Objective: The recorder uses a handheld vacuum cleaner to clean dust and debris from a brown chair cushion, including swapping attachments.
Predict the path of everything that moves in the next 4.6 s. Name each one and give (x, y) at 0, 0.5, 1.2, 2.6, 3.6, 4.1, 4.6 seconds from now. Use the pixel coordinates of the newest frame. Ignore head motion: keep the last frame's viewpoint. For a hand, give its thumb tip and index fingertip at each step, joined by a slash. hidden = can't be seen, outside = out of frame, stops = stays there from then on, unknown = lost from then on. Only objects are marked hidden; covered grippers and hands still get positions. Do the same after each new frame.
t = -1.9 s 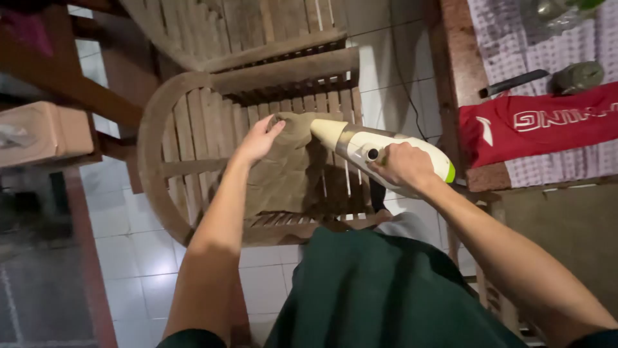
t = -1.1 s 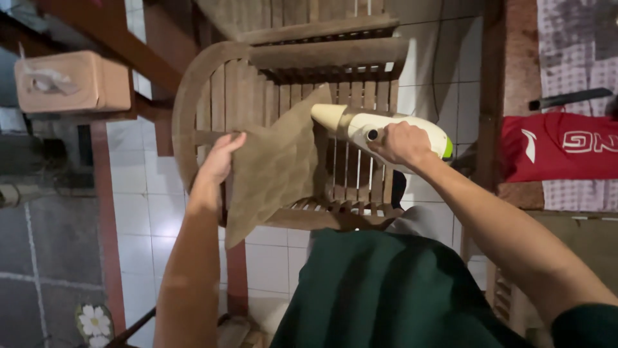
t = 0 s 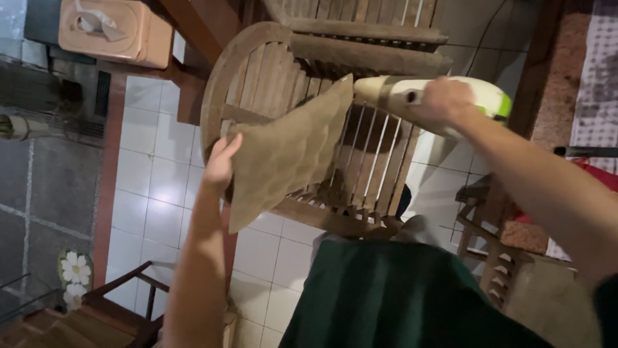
white and green handheld vacuum cleaner: (430, 102) (399, 137) (362, 134) (322, 129) (317, 120) (319, 114) (332, 109)
brown tufted chair cushion: (290, 155) (291, 135) (302, 130) (275, 139) (237, 140) stops
left hand: (240, 134)/(253, 133) (272, 76)/(262, 76) (287, 83)/(275, 87) (256, 98)/(244, 88) (205, 106)/(201, 104) (198, 105)/(197, 92) (198, 106)/(197, 93)
right hand: (410, 107)/(437, 113) (394, 148)/(412, 145) (341, 141)/(371, 144) (298, 140)/(325, 137) (298, 123)/(327, 121) (299, 118)/(319, 113) (314, 109)/(329, 103)

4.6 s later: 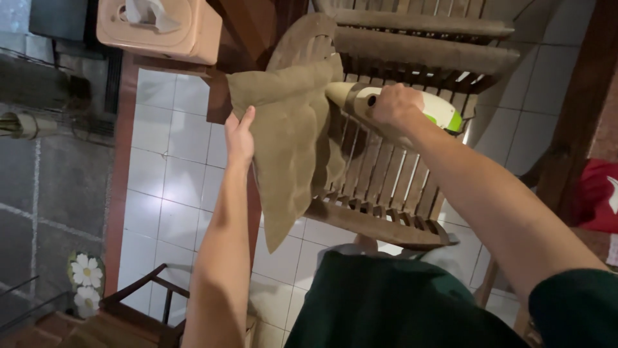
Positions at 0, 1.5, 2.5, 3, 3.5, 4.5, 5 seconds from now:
white and green handheld vacuum cleaner: (392, 110) (382, 117) (390, 113) (398, 101) (419, 141) (392, 152) (380, 133)
brown tufted chair cushion: (290, 141) (293, 149) (289, 145) (292, 137) (297, 137) (312, 139) (306, 141)
left hand: (252, 108)/(248, 93) (254, 106)/(250, 96) (254, 107)/(248, 96) (257, 107)/(251, 95) (264, 110)/(248, 102) (296, 144)/(274, 132) (287, 141)/(273, 129)
right hand: (373, 110)/(387, 103) (353, 130)/(381, 110) (364, 113)/(385, 106) (370, 99)/(388, 92) (419, 152)/(425, 151) (385, 172)/(407, 156) (383, 151)/(394, 144)

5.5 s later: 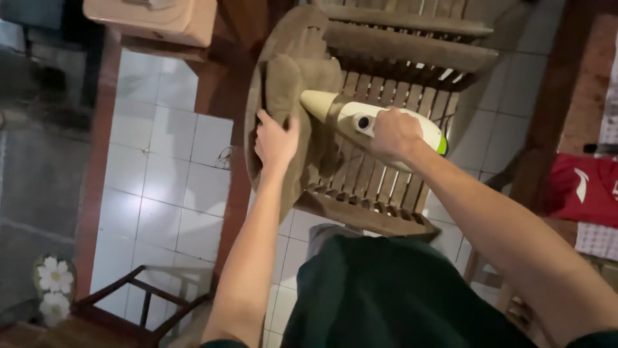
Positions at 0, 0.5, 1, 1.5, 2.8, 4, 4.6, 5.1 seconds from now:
white and green handheld vacuum cleaner: (376, 128) (377, 127) (383, 114) (380, 121) (516, 182) (403, 142) (414, 121) (440, 144)
brown tufted chair cushion: (301, 130) (297, 129) (297, 129) (296, 123) (425, 74) (462, 55) (435, 52) (551, 36)
left hand: (294, 115)/(261, 109) (283, 103)/(263, 96) (281, 103)/(260, 98) (279, 103)/(261, 102) (445, 69)/(448, 43) (405, 153)/(404, 167) (417, 143)/(412, 157) (428, 158)/(412, 174)
right hand: (381, 140)/(388, 135) (370, 138)/(384, 128) (381, 120)/(387, 112) (375, 120)/(378, 119) (537, 187)/(504, 206) (510, 75)/(501, 67) (444, 44)/(449, 9) (607, 54)/(615, 15)

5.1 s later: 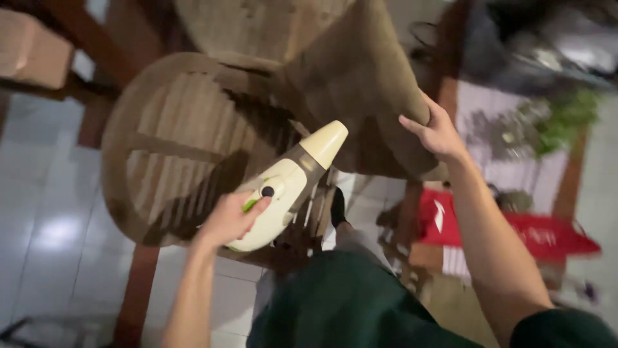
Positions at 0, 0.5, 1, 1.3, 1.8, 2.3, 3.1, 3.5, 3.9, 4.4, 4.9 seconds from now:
white and green handheld vacuum cleaner: (282, 189) (262, 237) (307, 255) (378, 320) outside outside outside (369, 295) (373, 333) outside outside
brown tufted chair cushion: (362, 102) (427, 169) (462, 255) outside outside outside outside outside outside outside outside
left hand: (268, 202)/(259, 216) (238, 248)/(238, 239) (296, 264)/(276, 252) (362, 325)/(341, 298) outside/(393, 341) outside/(375, 327) outside/(377, 337) (376, 324)/(367, 294) outside/(364, 310) outside outside
right hand: (400, 118)/(405, 89) (467, 202)/(468, 184) (486, 295)/(485, 275) outside outside outside outside outside outside outside outside

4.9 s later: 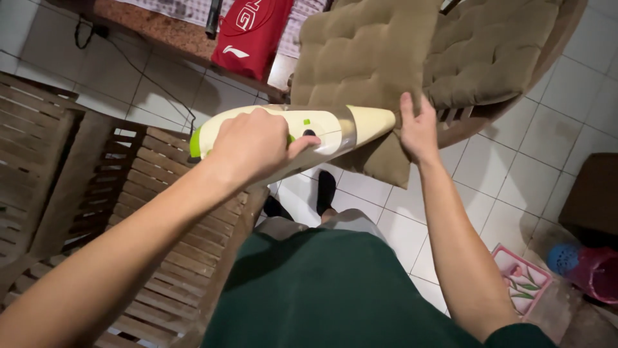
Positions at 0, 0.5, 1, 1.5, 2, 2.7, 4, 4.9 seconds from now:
white and green handheld vacuum cleaner: (292, 138) (283, 135) (272, 138) (249, 146) (136, 206) (108, 292) (141, 267) (139, 238)
brown tufted chair cushion: (362, 77) (386, 96) (384, 95) (362, 88) (259, 113) (223, 207) (242, 216) (251, 220)
left hand: (315, 144)/(274, 146) (303, 139)/(266, 141) (292, 143)/(257, 145) (268, 148)/(240, 151) (148, 195)/(125, 216) (112, 292)/(86, 302) (172, 273)/(145, 262) (170, 245)/(150, 235)
right hand: (404, 93)/(399, 86) (433, 101)/(423, 94) (425, 108)/(416, 103) (392, 102)/(385, 100) (300, 94)/(290, 101) (255, 216)/(253, 210) (267, 231)/(264, 225) (280, 236)/(275, 233)

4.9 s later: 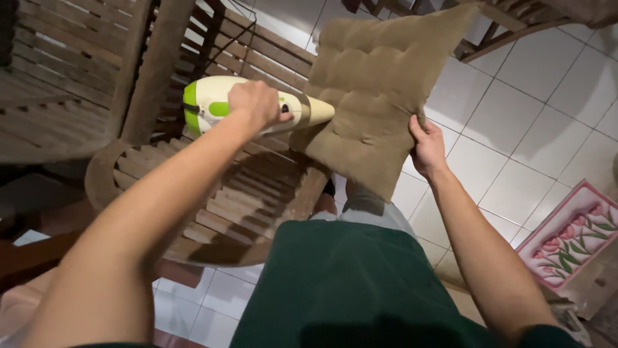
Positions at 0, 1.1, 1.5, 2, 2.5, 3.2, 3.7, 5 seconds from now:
white and green handheld vacuum cleaner: (256, 108) (238, 102) (308, 96) (297, 89) (284, 83) (269, 80) (261, 87) (291, 104)
brown tufted chair cushion: (375, 99) (372, 92) (378, 89) (380, 93) (384, 97) (384, 100) (390, 100) (383, 97)
left hand: (291, 118)/(264, 108) (268, 107)/(221, 106) (349, 107)/(308, 93) (336, 102)/(298, 94) (327, 102)/(298, 92) (316, 95)/(289, 84) (303, 95)/(286, 87) (335, 124)/(298, 110)
right hand: (413, 115)/(402, 115) (400, 105)/(405, 95) (399, 119)/(400, 97) (404, 124)/(404, 99) (411, 124)/(411, 102) (418, 126)/(418, 103) (428, 126)/(426, 106) (409, 123)/(409, 97)

